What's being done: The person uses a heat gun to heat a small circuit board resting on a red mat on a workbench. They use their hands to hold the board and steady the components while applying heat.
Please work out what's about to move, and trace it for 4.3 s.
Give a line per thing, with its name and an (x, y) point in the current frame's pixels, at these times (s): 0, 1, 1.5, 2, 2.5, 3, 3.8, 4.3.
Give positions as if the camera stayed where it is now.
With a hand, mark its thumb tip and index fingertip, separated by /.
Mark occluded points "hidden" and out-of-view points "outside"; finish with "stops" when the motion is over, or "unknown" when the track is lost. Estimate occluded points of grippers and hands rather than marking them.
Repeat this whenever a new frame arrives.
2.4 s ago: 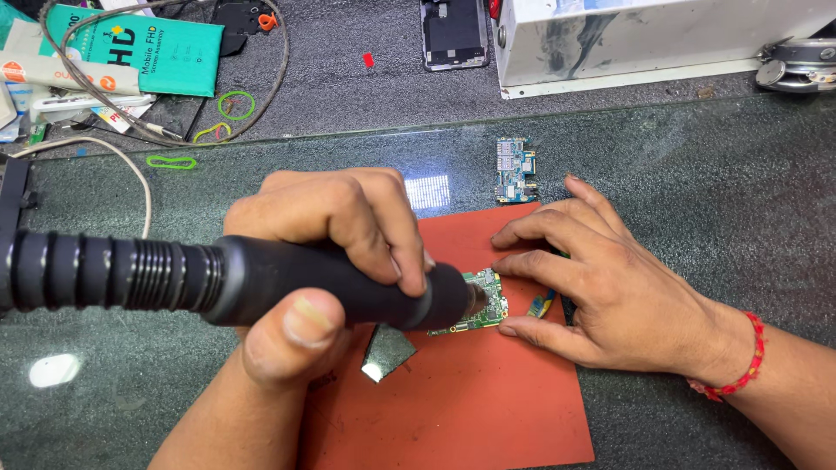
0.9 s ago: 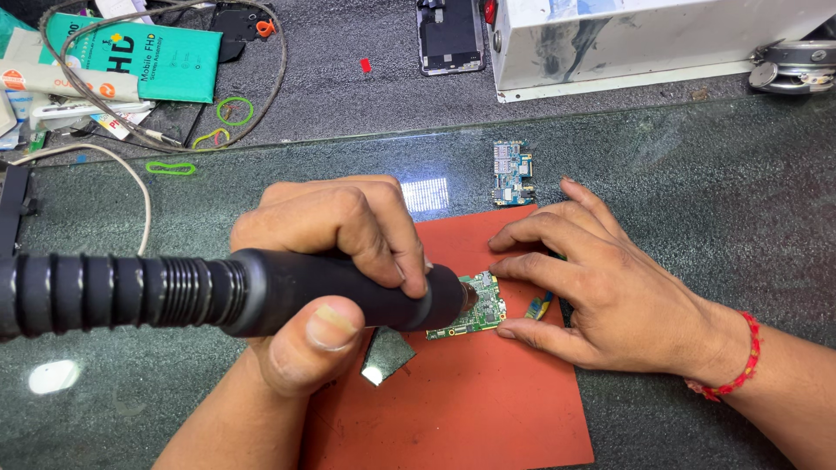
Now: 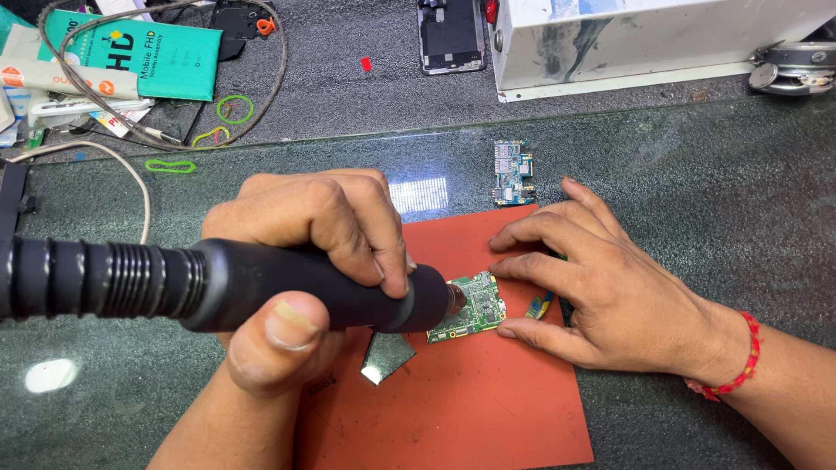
black heat gun: (320, 289) (407, 275) (461, 128) (462, 198) (470, 228) (473, 228) (461, 241) (485, 242)
left hand: (311, 312)/(362, 281) (68, 347)/(416, 163) (415, 406)/(437, 279) (415, 372)/(418, 300) (403, 384)/(418, 304) (399, 387)/(417, 304) (398, 388)/(409, 302) (393, 392)/(408, 307)
right hand: (508, 335)/(500, 276) (375, 333)/(383, 283) (428, 126)/(410, 109) (410, 249)/(425, 173) (405, 258)/(423, 231) (405, 256)/(423, 230) (402, 266)/(419, 240) (411, 268)/(435, 237)

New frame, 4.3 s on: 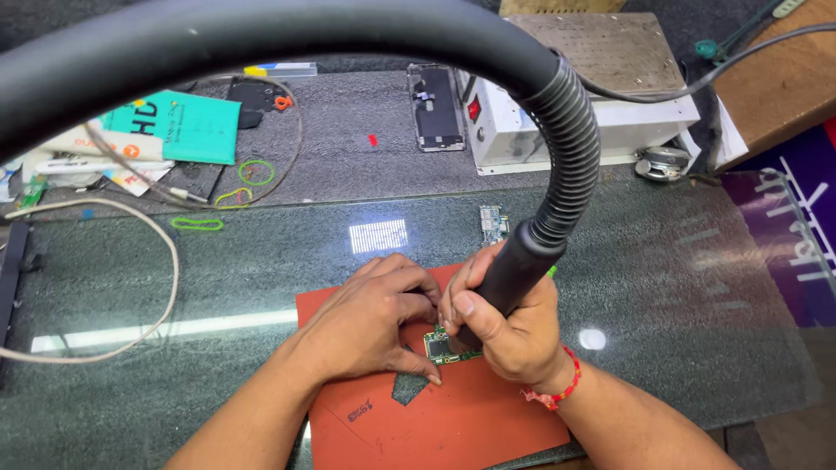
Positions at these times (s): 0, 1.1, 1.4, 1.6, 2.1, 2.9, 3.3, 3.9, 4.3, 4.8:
black heat gun: (508, 281) (507, 277) (516, 275) (497, 277) (510, 273) (500, 282) (500, 281) (501, 265) (507, 262) (504, 275)
right hand: (461, 299)/(475, 278) (464, 296)/(475, 275) (466, 297)/(479, 276) (455, 296)/(469, 275) (461, 294)/(472, 275) (454, 298)/(465, 279) (452, 298)/(465, 281) (454, 285)/(465, 270) (464, 280)/(473, 266) (459, 295)/(470, 276)

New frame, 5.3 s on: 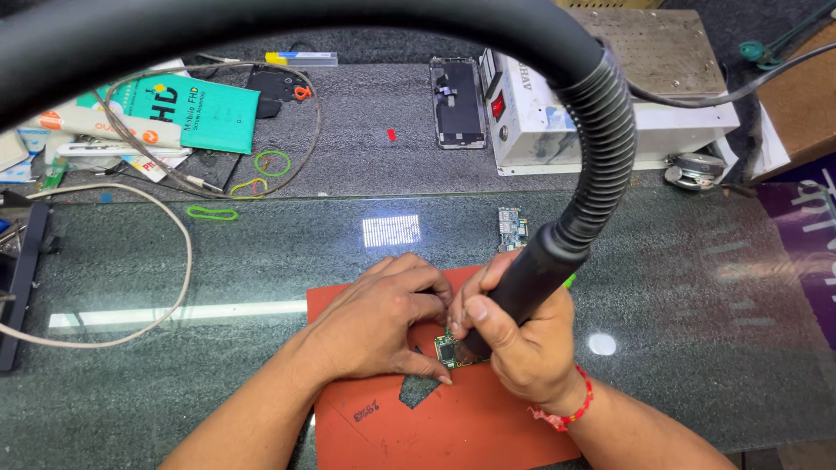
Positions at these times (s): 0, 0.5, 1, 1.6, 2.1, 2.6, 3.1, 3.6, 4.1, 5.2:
black heat gun: (526, 285) (522, 283) (540, 275) (556, 279) (563, 273) (543, 275) (522, 279) (533, 272) (545, 264) (526, 277)
left hand: (444, 390)/(446, 326) (434, 379)/(445, 331) (438, 373)/(437, 325) (445, 373)/(435, 331) (441, 375)/(434, 333) stops
right hand: (475, 302)/(487, 283) (475, 302)/(487, 283) (491, 290)/(503, 271) (500, 294)/(521, 270) (510, 287)/(524, 264) (497, 288)/(504, 272) (476, 293)/(487, 273) (486, 286)/(496, 266) (497, 281)/(503, 263) (480, 290)/(486, 278)

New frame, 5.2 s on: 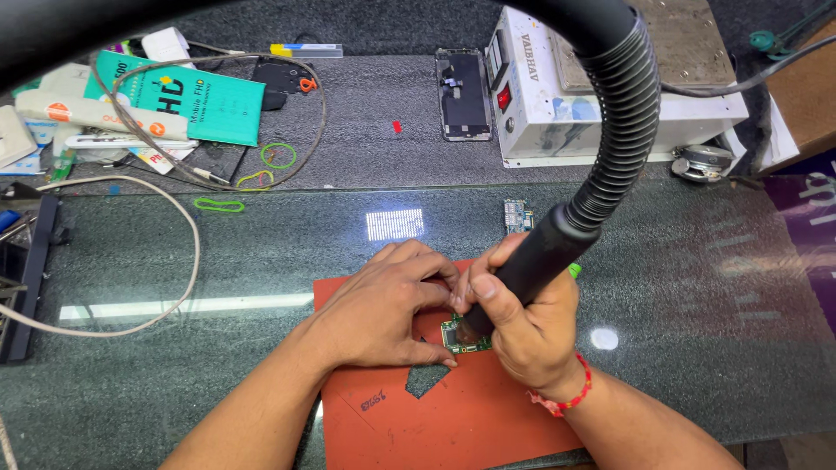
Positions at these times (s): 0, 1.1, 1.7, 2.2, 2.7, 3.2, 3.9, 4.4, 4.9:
black heat gun: (532, 266) (542, 260) (529, 259) (536, 254) (545, 245) (543, 253) (526, 262) (535, 257) (552, 252)
right hand: (485, 280)/(492, 268) (496, 274)/(504, 258) (484, 273)/(493, 260) (486, 269)/(495, 255) (493, 259)/(502, 246) (496, 268)/(505, 251) (481, 278)/(487, 263) (489, 272)/(493, 261) (509, 259)/(511, 256)

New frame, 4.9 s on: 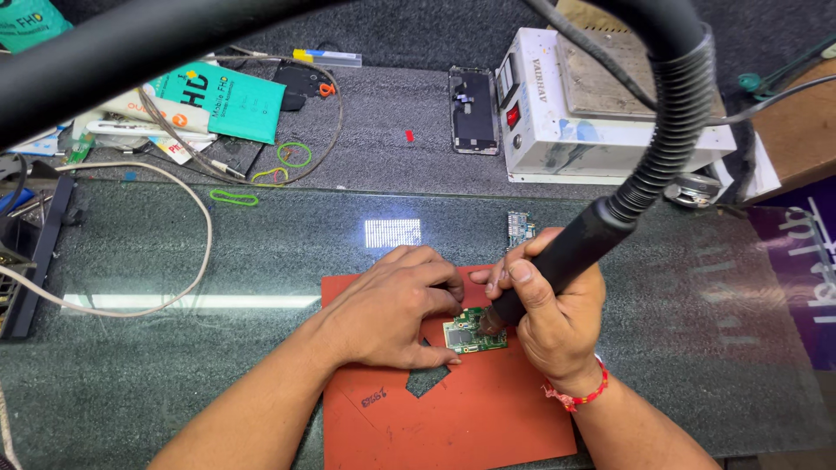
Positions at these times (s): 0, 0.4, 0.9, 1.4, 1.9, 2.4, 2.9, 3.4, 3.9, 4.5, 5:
black heat gun: (564, 260) (561, 264) (549, 267) (562, 264) (566, 262) (572, 259) (578, 260) (577, 259) (579, 262) (586, 265) (589, 264)
left hand: (451, 367)/(452, 315) (442, 340)/(451, 315) (464, 256)/(458, 245) (470, 296)/(467, 260) (476, 267)/(464, 254) (471, 265)/(456, 259) (458, 251)/(445, 244) (450, 237)/(437, 233) stops
right hand: (523, 264)/(523, 261) (516, 267)/(515, 265) (518, 272)/(517, 264) (518, 278)/(525, 260) (518, 273)/(528, 263) (524, 270)/(531, 256) (523, 272)/(532, 265) (527, 273)/(534, 261) (530, 275)/(536, 260) (535, 279)/(549, 258) (537, 274)/(551, 253)

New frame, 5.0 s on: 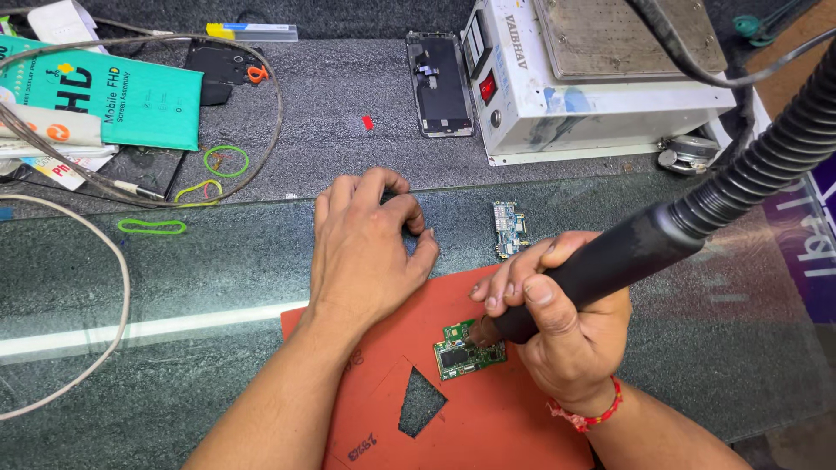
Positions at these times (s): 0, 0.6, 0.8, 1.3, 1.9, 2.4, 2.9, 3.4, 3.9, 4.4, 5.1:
black heat gun: (600, 268) (594, 270) (612, 262) (590, 275) (618, 252) (611, 259) (605, 258) stops
right hand: (540, 284)/(552, 256) (532, 288)/(546, 259) (551, 280)/(563, 255) (533, 298)/(542, 272) (558, 269)/(571, 245) (547, 274)/(562, 252) (551, 274)/(562, 257) (551, 274)/(560, 258) (553, 271)/(562, 255) (546, 273)/(554, 259) (545, 276)/(554, 261)

